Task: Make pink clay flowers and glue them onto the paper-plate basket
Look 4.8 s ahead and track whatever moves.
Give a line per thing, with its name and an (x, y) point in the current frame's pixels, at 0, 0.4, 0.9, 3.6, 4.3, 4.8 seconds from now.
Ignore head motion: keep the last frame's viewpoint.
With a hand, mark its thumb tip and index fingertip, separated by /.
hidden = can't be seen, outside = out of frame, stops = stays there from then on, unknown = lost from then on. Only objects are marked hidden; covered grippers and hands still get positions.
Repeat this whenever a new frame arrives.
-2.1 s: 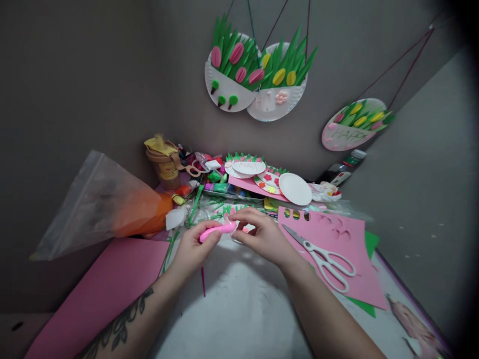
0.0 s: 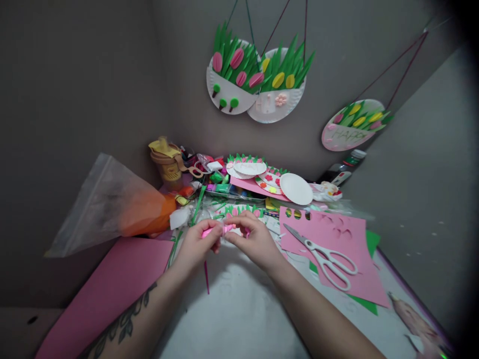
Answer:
pink clay in clear wrapper: (214, 231) (209, 227) (210, 227) hidden (214, 237) (220, 239)
small piece of pink clay: (231, 227) (272, 216) (254, 205) (239, 237) (245, 235) hidden
right hand: (225, 232)/(222, 226) (263, 201)/(261, 202) (253, 208)/(256, 201) (224, 234)/(223, 237) (228, 232)/(225, 229) (227, 231)/(226, 233)

